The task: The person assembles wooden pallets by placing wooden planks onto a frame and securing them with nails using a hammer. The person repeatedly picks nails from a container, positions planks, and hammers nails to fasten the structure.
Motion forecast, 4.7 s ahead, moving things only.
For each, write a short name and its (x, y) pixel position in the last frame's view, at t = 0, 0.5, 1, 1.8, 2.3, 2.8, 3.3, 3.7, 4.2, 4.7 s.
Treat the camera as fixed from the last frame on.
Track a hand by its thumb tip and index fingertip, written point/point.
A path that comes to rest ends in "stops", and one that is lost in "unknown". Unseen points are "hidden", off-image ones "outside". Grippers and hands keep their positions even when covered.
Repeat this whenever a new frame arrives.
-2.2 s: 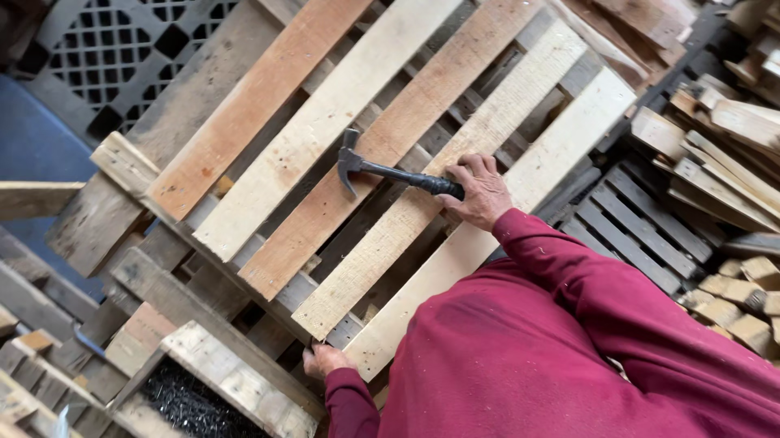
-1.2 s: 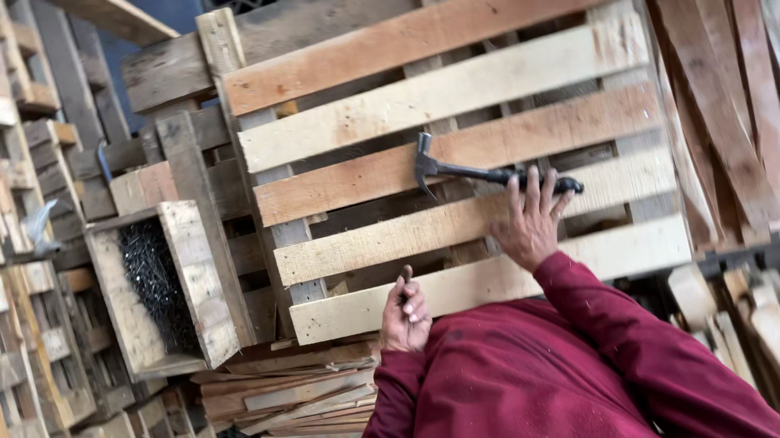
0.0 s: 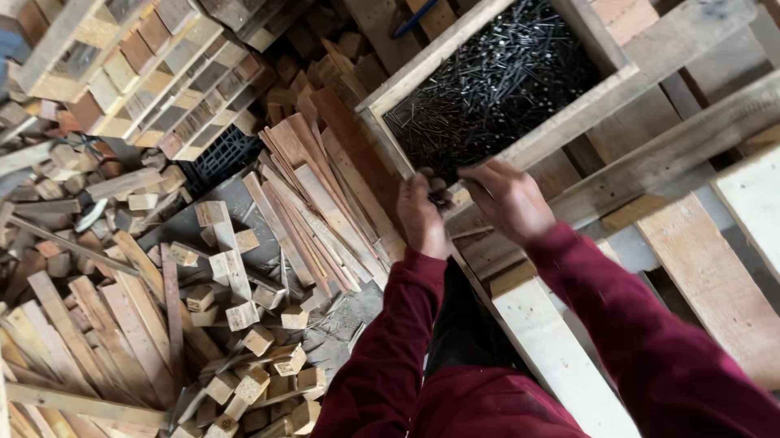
handful of nails: (436, 195) (418, 183) (415, 102) (438, 126) (445, 133) (446, 138) (446, 136) (455, 144) (444, 150) (435, 162)
left hand: (417, 176)/(427, 175) (398, 164)/(403, 159) (408, 77)/(413, 87) (408, 102)/(433, 103) (406, 105)/(423, 106) (399, 108)/(418, 105) (399, 97)/(423, 97) (461, 98)/(477, 119) (429, 115)/(443, 121) (417, 130)/(433, 147)
right hand: (471, 186)/(467, 174) (430, 150)/(433, 128) (450, 126)/(456, 124) (452, 128)/(449, 123) (463, 120)/(463, 114) (457, 135)/(455, 130) (466, 142)/(461, 143) (461, 137)/(469, 139) (470, 149)/(475, 160) (466, 131)/(468, 125)

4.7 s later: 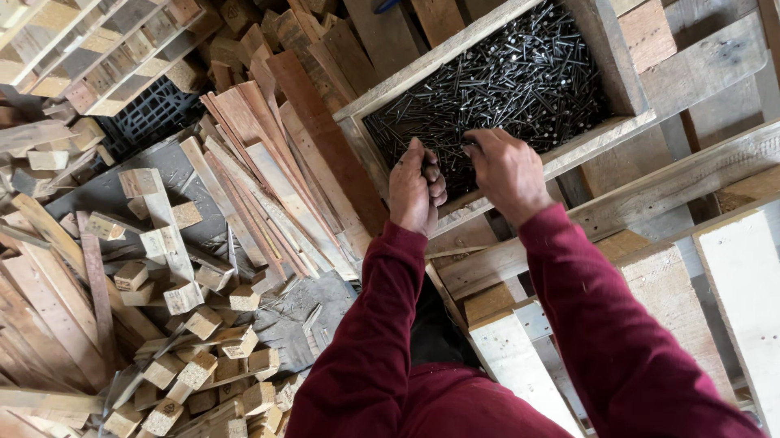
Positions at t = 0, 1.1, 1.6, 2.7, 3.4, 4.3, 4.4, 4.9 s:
handful of nails: (429, 176) (615, 382) (653, 437) (725, 375) (751, 374) (756, 346) stops
left hand: (413, 138)/(429, 159) (656, 344)/(636, 367) outside (736, 391)/(736, 386) (777, 378)/outside (773, 350)/(773, 334) (772, 348)/(767, 336) outside/(770, 348)
right hand: (467, 146)/(470, 138) (664, 379)/(662, 364) outside/(680, 436) outside outside outside outside outside

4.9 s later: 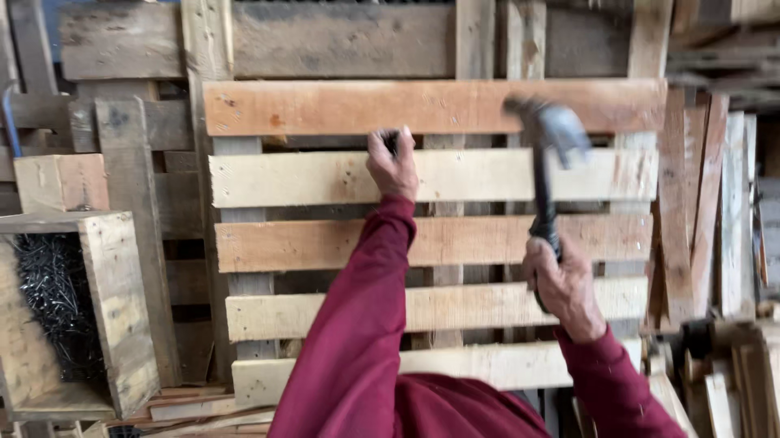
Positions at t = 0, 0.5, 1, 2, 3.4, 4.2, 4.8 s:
claw hammer with black grip: (544, 201) (503, 238) (502, 252) (721, 312) (507, 282) (506, 286) (643, 346)
handful of nails: (390, 141) (403, 193) (418, 187) (381, 181) (418, 220) (421, 220) (390, 198)
left hand: (405, 122)/(399, 129) (408, 174)/(406, 179) (443, 183)/(437, 178) (389, 172)/(382, 172) (436, 217)/(433, 210) (442, 219)/(444, 211) (395, 189)/(394, 180)
right hand: (538, 244)/(534, 257) (502, 272)/(501, 281) (504, 289)/(497, 297) (720, 340)/(653, 288) (496, 319)/(496, 319) (505, 321)/(499, 327) (636, 412)/(573, 372)

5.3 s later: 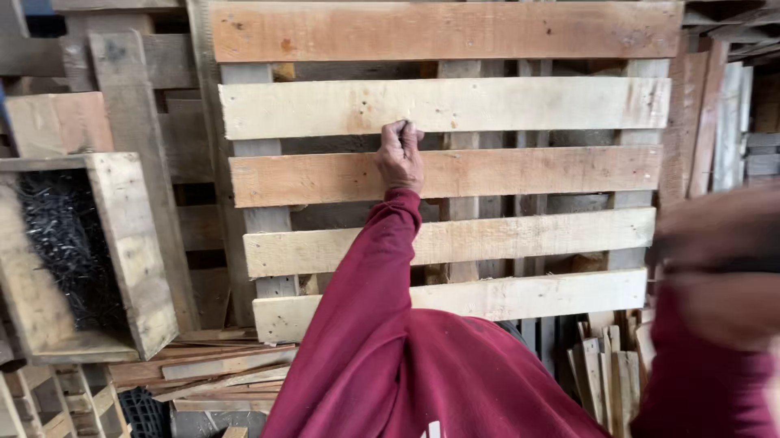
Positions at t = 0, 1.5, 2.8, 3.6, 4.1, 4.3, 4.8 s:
claw hammer with black grip: (743, 264) (529, 251) (661, 243) (501, 246) (488, 292) (492, 285) (511, 279)
handful of nails: (402, 131) (447, 185) (401, 140) (405, 198) (423, 240) (434, 251) (434, 259)
left hand: (411, 120)/(408, 120) (471, 185)/(469, 176) (408, 118)/(411, 125) (399, 172)/(407, 172) (426, 220)/(428, 219) (434, 229)/(436, 230) (428, 236)/(428, 251)
right hand: (699, 241)/(656, 222) (518, 286)/(512, 290) (632, 272)/(608, 280) (496, 265)/(494, 278) (483, 320)/(476, 334) (492, 322)/(486, 337) (517, 314)/(513, 315)

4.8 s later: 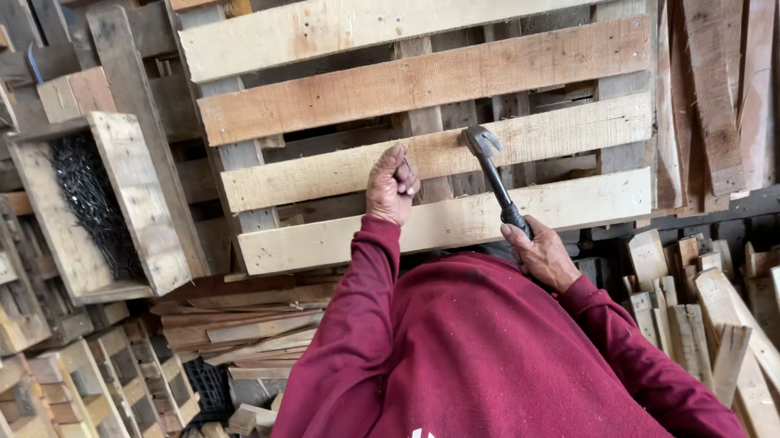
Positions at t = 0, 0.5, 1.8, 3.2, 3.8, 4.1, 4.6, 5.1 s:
claw hammer with black grip: (501, 195) (521, 183) (527, 136) (488, 172) (497, 188) (486, 192) (497, 184) (499, 160)
handful of nails: (405, 174) (403, 148) (373, 120) (388, 174) (404, 167) (405, 166) (369, 170) (367, 166)
left hand: (392, 149)/(399, 168) (423, 140)/(422, 137) (370, 103)/(376, 103) (390, 156)/(390, 156) (421, 152)/(416, 144) (428, 150)/(422, 142) (368, 159)/(369, 158) (367, 156)/(366, 154)
right hand: (509, 230)/(510, 236) (527, 217)/(523, 222) (539, 175)/(533, 189) (496, 204)/(502, 214) (509, 226)/(512, 233) (503, 218)/(504, 226) (512, 212)/(514, 221) (524, 200)/(523, 209)

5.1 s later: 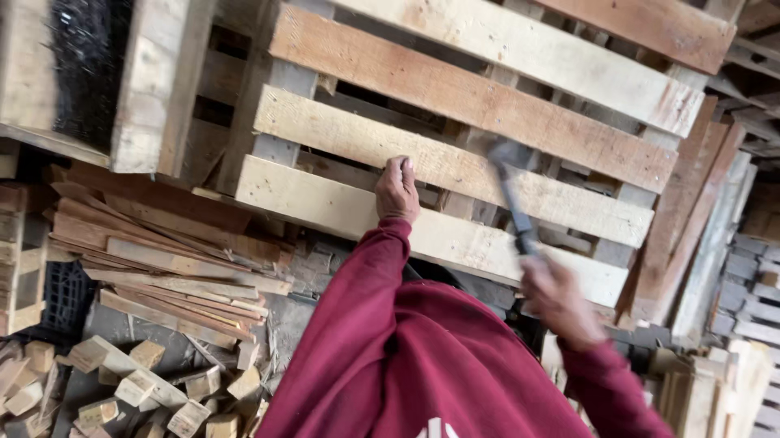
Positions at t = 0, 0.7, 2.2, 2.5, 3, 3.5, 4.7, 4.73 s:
claw hammer with black grip: (520, 221) (547, 227) (432, 332) (420, 317) (449, 315) (456, 318) (424, 299) (425, 296)
handful of nails: (402, 169) (387, 174) (425, 233) (424, 235) (418, 213) (418, 213) (407, 214) (405, 214)
left hand: (408, 160)/(407, 158) (382, 153)/(388, 157) (439, 251)/(441, 245) (437, 253)/(443, 248) (426, 213)/(432, 204) (425, 211)/(431, 202) (412, 217)/(417, 211) (411, 216)/(417, 210)
right hand: (527, 265)/(520, 272) (532, 274)/(525, 267) (404, 350)/(395, 351) (400, 340)/(388, 346) (432, 334)/(425, 343) (432, 344)/(418, 354) (412, 323)/(408, 333) (415, 320)/(413, 330)

